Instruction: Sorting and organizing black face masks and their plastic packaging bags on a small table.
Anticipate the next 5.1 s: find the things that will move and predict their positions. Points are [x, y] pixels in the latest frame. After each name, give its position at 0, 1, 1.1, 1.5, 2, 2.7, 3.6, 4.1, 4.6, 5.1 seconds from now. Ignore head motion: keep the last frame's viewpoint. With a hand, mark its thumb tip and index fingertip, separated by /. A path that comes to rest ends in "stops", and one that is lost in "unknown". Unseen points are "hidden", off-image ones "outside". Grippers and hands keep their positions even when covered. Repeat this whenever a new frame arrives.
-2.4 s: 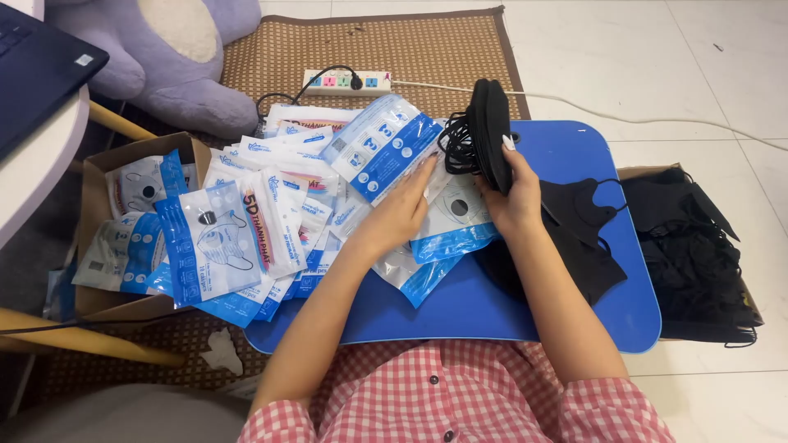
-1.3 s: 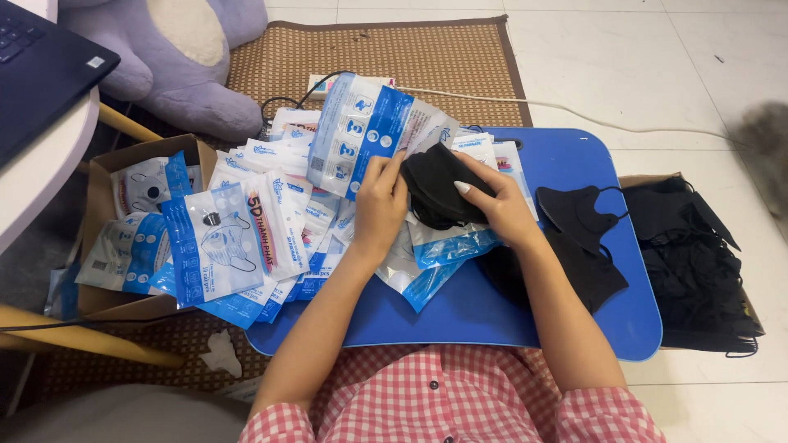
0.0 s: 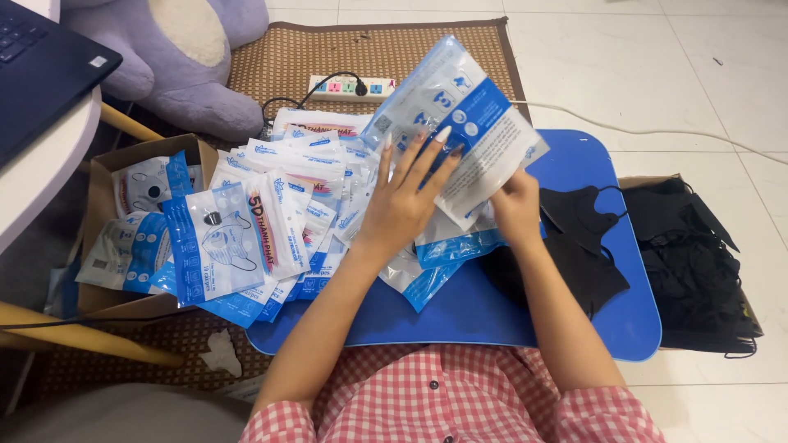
blue and white mask bag: [456, 129] [464, 171] [465, 174] [463, 177] [464, 174] [470, 173] [486, 174] [486, 227] [490, 231] [463, 165]
bunch of filled mask bags: [433, 250] [413, 235] [417, 235] [424, 222] [423, 215] [444, 204] [463, 139] [468, 184] [462, 201] [435, 140]
left hand: [427, 181]/[462, 152] [387, 236]/[350, 194] [394, 236]/[357, 196] [411, 184]/[387, 146] [402, 204]/[356, 179] [447, 182]/[390, 181] [441, 185]/[431, 155] [432, 261]/[403, 167] [428, 265]/[406, 164] [430, 192]/[399, 145]
right hand: [480, 174]/[479, 166] [476, 174]/[505, 158] [475, 178]/[510, 153] [461, 185]/[496, 147] [471, 183]/[512, 160] [472, 168]/[502, 144] [482, 202]/[494, 148] [489, 248]/[527, 140] [495, 227]/[515, 151] [485, 159]/[492, 119]

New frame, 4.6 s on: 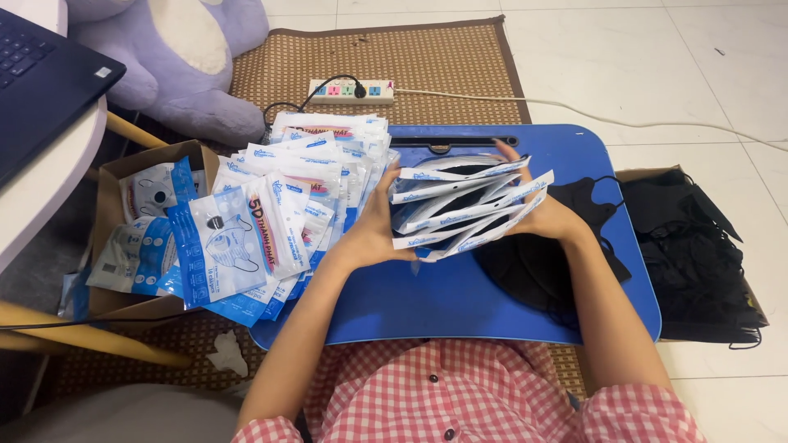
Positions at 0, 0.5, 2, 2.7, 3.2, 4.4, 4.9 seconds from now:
blue and white mask bag: [486, 228] [455, 164] hidden hidden hidden hidden hidden
bunch of filled mask bags: [459, 199] [432, 139] [195, 344] stops
pile of empty mask bags: [276, 221] [276, 221] [293, 220] [307, 192] [312, 197] stops
small pile of black masks: [552, 256] [552, 256] [552, 256] [550, 249] [513, 213] stops
left hand: [425, 263]/[401, 165] [423, 191]/[392, 146] [250, 282]/[158, 258] [287, 245]/[226, 222] [271, 230]/[204, 218] [281, 239]/[267, 213] [288, 237]/[278, 213]
right hand: [491, 224]/[510, 149] [475, 157]/[482, 117] [440, 158]/[433, 138] [533, 251]/[561, 180] [506, 192]/[536, 163] [616, 237]/[640, 198] [615, 235]/[633, 195]

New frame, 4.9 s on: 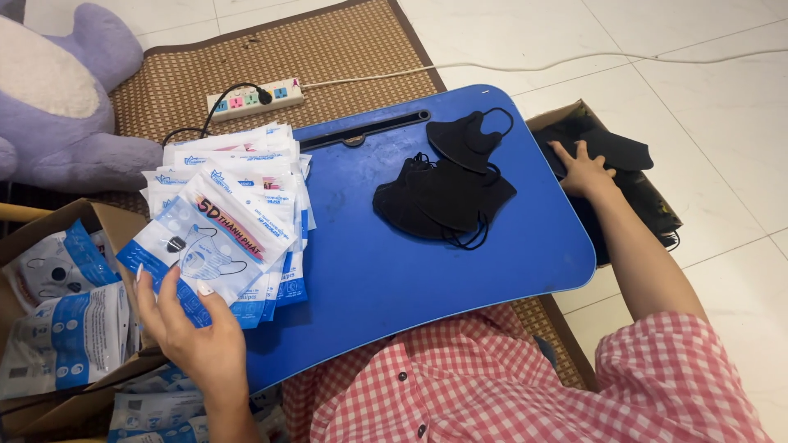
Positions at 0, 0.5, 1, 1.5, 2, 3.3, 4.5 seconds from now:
handful of black masks: hidden hidden hidden [590, 164] [597, 131] [425, 180] [428, 184]
left hand: [199, 292]/[177, 271] [194, 291]/[173, 275] [196, 294]/[180, 274] [197, 295]/[182, 276] [190, 296]/[177, 278] [221, 284]/[211, 264] [238, 281]/[230, 256]
right hand: [543, 185]/[549, 143] [588, 146]/[604, 107] [553, 173]/[559, 135] [567, 159]/[544, 138] [609, 141]/[612, 106] [424, 212]/[404, 179] [568, 214]/[578, 190]

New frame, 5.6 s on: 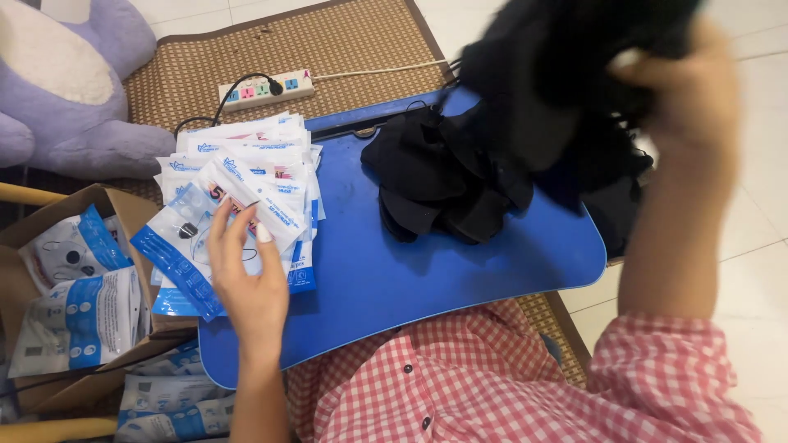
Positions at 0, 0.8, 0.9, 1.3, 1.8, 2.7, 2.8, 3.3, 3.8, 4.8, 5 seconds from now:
large bunch of black masks: [573, 80] [449, 184] [449, 187] [432, 198] stops
black face mask: hidden hidden hidden [431, 159] [420, 155] [284, 153] [300, 157] [303, 161] stops
black face mask: hidden hidden hidden hidden hidden hidden hidden [420, 152] [419, 155] [454, 117] [454, 100]
left hand: [261, 232]/[255, 210] [400, 200]/[400, 159] [397, 200]/[394, 160] [345, 182]/[346, 150] [336, 182]/[336, 153] [324, 181]/[327, 154] [309, 176]/[326, 156] [302, 166]/[307, 153] [306, 168]/[311, 155] stops
right hand: [618, 78]/[626, 24] [476, 128]/[462, 104] [504, 125]/[486, 101] [454, 148]/[464, 127] [426, 166]/[454, 135] [328, 169]/[298, 162] [338, 165]/[316, 152] [420, 180]/[419, 99] [410, 164]/[434, 122] [496, 71]/[487, 70] [487, 75]/[485, 67]

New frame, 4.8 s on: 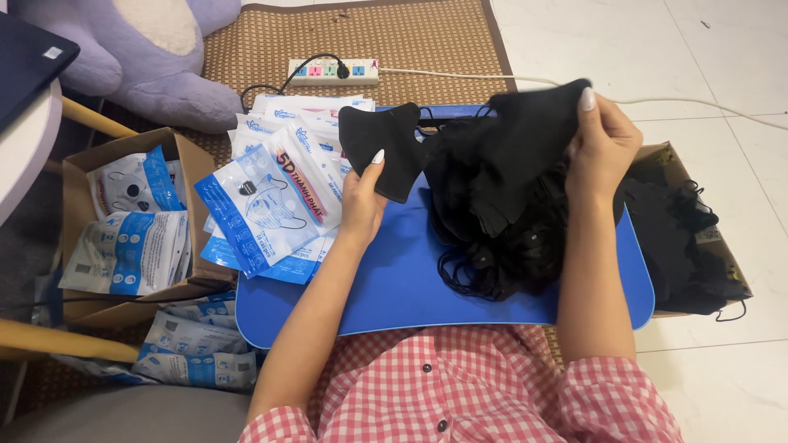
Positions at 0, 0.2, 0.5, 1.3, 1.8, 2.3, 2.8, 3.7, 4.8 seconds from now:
black face mask: [384, 149] [382, 149] [383, 149] [379, 149] [387, 166] [410, 183] [386, 158] [370, 152] [371, 151]
black face mask: [532, 133] [537, 116] [513, 68] [487, 96] [406, 153] [415, 177] [388, 156] [372, 149] [373, 149]
black face mask: hidden hidden hidden hidden hidden hidden [505, 163] [489, 144] [548, 75]
left hand: [384, 154]/[387, 142] [384, 152]/[387, 142] [379, 156]/[381, 139] [382, 150]/[386, 141] [376, 159]/[385, 144] [401, 169]/[407, 199] [369, 147]/[386, 170] [352, 146]/[371, 164] [351, 145]/[371, 162]
right hand: [587, 96]/[577, 93] [579, 97]/[577, 90] [544, 116]/[550, 74] [514, 118]/[514, 130] [451, 161]/[455, 152] [429, 153]/[437, 145] [535, 112]/[532, 99] [512, 117]/[530, 98] [567, 110]/[575, 104]

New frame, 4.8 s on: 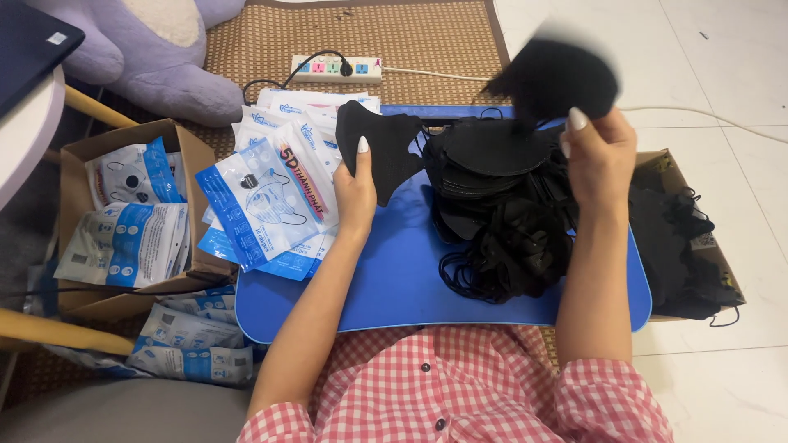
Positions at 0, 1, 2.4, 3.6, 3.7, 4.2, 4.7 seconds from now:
black face mask: [378, 149] [399, 165] [379, 153] [397, 169] [398, 169] [407, 167] [383, 153]
black face mask: [557, 80] [404, 158] [384, 145] hidden hidden hidden hidden
black face mask: [495, 148] [495, 148] [574, 84] [403, 164] [405, 164] [412, 162] [387, 149]
left hand: [359, 142]/[377, 160] [412, 171]/[408, 144] [380, 151]/[377, 140] [389, 176]/[408, 159] [392, 170]/[408, 151] [402, 178]/[413, 141] [384, 162]/[383, 146]
right hand: [573, 115]/[581, 109] [404, 161]/[391, 130] [624, 90]/[605, 115] [429, 162]/[411, 153] [432, 154]/[412, 145] [426, 153]/[425, 131] [481, 189]/[478, 134]

